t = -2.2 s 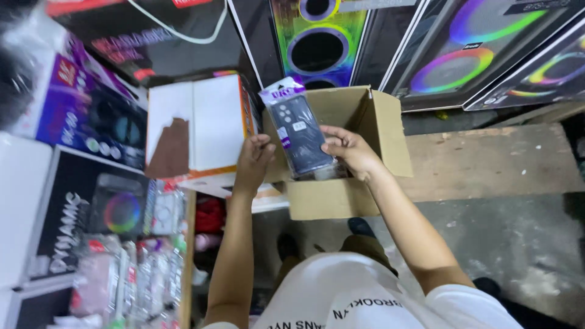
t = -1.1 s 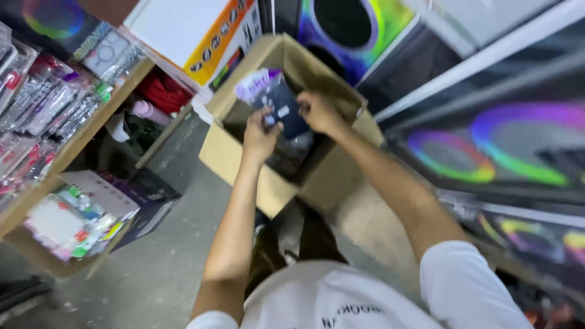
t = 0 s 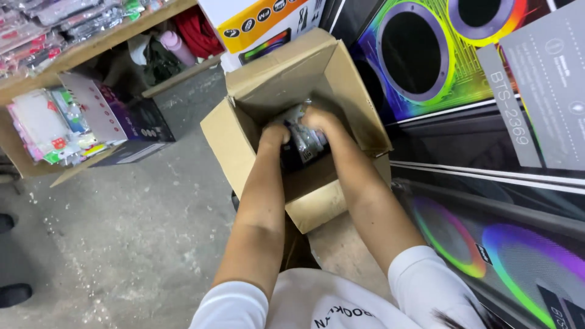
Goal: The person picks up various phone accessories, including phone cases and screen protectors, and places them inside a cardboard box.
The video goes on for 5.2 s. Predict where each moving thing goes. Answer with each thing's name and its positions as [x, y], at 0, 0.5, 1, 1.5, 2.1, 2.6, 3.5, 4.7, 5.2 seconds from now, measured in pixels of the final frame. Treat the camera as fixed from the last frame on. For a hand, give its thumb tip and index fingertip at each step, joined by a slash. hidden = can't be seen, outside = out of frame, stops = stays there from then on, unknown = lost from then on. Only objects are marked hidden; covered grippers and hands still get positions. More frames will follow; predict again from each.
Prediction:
dark blue phone case in purple-topped packet: [302, 139] [281, 116] stops
left hand: [286, 136]/[279, 132] [172, 97]/[184, 89] outside outside outside outside outside outside outside
right hand: [300, 126]/[306, 125] [248, 81]/[247, 60] outside outside outside outside outside outside outside

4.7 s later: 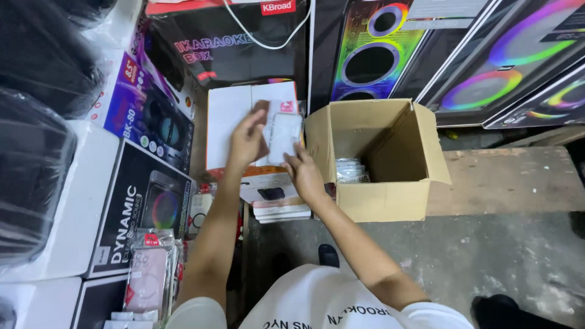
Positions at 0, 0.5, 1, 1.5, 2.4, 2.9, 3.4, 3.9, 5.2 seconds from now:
packaged clear phone case with grey ring: [284, 135] [284, 131] [287, 138] [290, 143] [276, 131] [274, 140] [274, 140] [274, 140] [283, 123]
brown cloth: [261, 123] [259, 119] [274, 116] [289, 158] [260, 123] [212, 142] [238, 139] [231, 140] [274, 116]
white and orange product box: [252, 131] [252, 131] [252, 131] [252, 131] [252, 131] [245, 141] [272, 139] [266, 138] [266, 135]
left hand: [261, 128]/[263, 112] [266, 122]/[272, 115] [282, 118]/[282, 106] [287, 163]/[292, 144] [269, 124]/[267, 112] [218, 138]/[203, 124] [242, 130]/[231, 116] [234, 135]/[224, 122] [281, 112]/[280, 97]
right hand: [283, 165]/[285, 155] [281, 166]/[283, 157] [285, 167]/[285, 159] [307, 163]/[312, 148] [286, 166]/[289, 152] [296, 149]/[306, 138] [314, 146]/[320, 138] [307, 147]/[314, 136] [277, 163]/[301, 131]

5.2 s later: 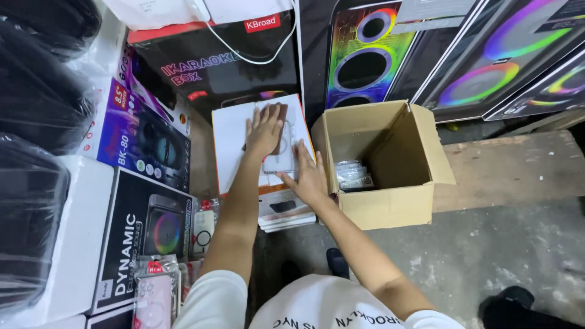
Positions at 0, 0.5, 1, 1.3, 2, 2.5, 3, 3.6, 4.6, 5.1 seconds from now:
packaged clear phone case with grey ring: [282, 146] [286, 160] [275, 155] [288, 150] [287, 150] [287, 152] [282, 151] [279, 155] [287, 150] [297, 165]
brown cloth: [272, 126] [274, 156] [250, 152] [278, 130] [254, 130] [281, 129] [286, 154] [265, 148] [272, 149] [239, 154]
left hand: [279, 123]/[278, 107] [271, 156]/[273, 139] [249, 140]/[248, 126] [284, 130]/[289, 120] [262, 128]/[268, 122] [290, 126]/[293, 115] [284, 166]/[288, 146] [268, 153]/[269, 135] [285, 150]/[281, 133] [254, 154]/[248, 138]
right hand: [277, 175]/[301, 142] [279, 172]/[284, 145] [281, 179]/[281, 164] [292, 178]/[291, 165] [284, 179]/[286, 166] [286, 177]/[288, 164] [296, 176]/[308, 150] [281, 177]/[295, 153] [285, 177]/[296, 156] [303, 182]/[316, 168]

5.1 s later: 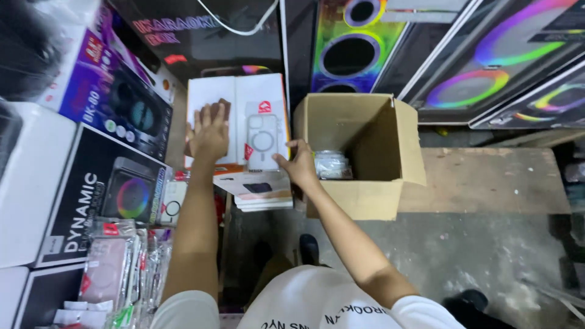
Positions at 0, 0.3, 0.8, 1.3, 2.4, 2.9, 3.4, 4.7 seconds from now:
packaged clear phone case with grey ring: [262, 138] [284, 152] [353, 126] [325, 150] [317, 162] [334, 156] [326, 165] [326, 165]
left hand: [226, 124]/[221, 107] [226, 119]/[218, 102] [307, 135]/[291, 111] [354, 144]/[342, 140] [346, 148]/[332, 150] [346, 134]/[338, 133] [325, 236]/[313, 234] [174, 206]/[165, 201]
right hand: [273, 158]/[288, 146] [304, 169]/[305, 155] [375, 142]/[379, 123] [385, 140]/[376, 126] [348, 131]/[346, 133] [343, 114]/[330, 109] [324, 144]/[308, 138] [202, 201]/[201, 204]

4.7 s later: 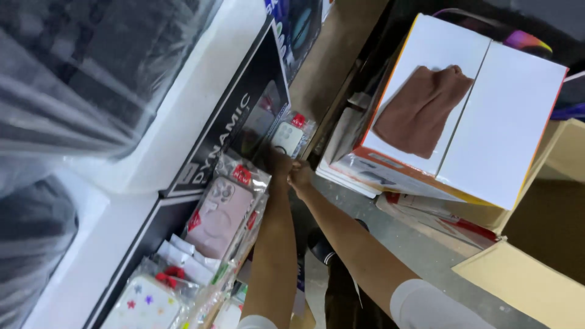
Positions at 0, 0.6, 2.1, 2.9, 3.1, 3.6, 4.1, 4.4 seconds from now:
packaged cream phone case with black ring: [287, 139] [280, 129] [480, 141] [499, 134] [529, 146] [488, 143] [499, 138] [498, 139]
brown cloth: [422, 110] [422, 110] [440, 91] [472, 143] [470, 141] [455, 134] [471, 121] [466, 126]
left hand: [283, 155]/[273, 143] [279, 138]/[270, 137] [434, 112]/[457, 93] [458, 161]/[484, 142] [467, 145]/[483, 116] [468, 150]/[486, 141] [487, 139]/[506, 124] [481, 147]/[495, 127]
right hand: [304, 159]/[304, 163] [290, 160]/[293, 151] [451, 183]/[465, 162] [454, 183]/[477, 164] [466, 182]/[497, 153] [437, 188]/[442, 180] [447, 183]/[453, 172] [449, 184]/[455, 172]

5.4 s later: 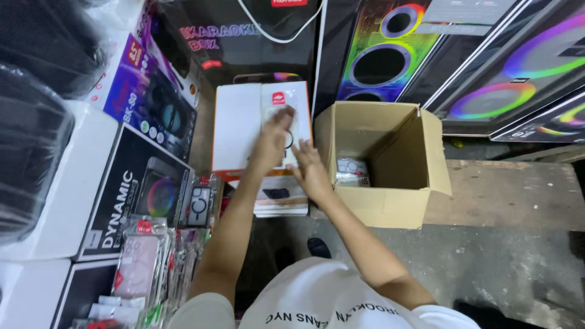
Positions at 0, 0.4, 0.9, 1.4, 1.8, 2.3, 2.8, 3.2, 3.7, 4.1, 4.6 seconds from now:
packaged cream phone case with black ring: [281, 131] [286, 131] [288, 128] [293, 129] [292, 131] [274, 135] [280, 136] [280, 133] [281, 130] [287, 129] [292, 136]
brown cloth: [279, 124] [269, 122] [274, 110] [283, 106] [299, 136] [241, 132] [267, 119] [269, 106] [281, 140] [239, 150] [282, 110]
left hand: [283, 132]/[286, 116] [284, 125]/[281, 107] [287, 118]/[283, 99] [297, 113]/[293, 97] [296, 150]/[302, 132] [245, 136]/[243, 117] [278, 124]/[276, 107] [280, 109]/[276, 93] [280, 155]/[281, 135] [240, 146]/[235, 131] [297, 110]/[296, 97]
right hand: [290, 167]/[293, 145] [291, 166]/[295, 145] [292, 163]/[300, 140] [290, 166]/[318, 135] [297, 171]/[316, 140] [279, 169]/[281, 147] [283, 167]/[288, 149] [284, 165]/[288, 148] [290, 166]/[294, 143] [284, 171]/[279, 148] [294, 168]/[296, 154]

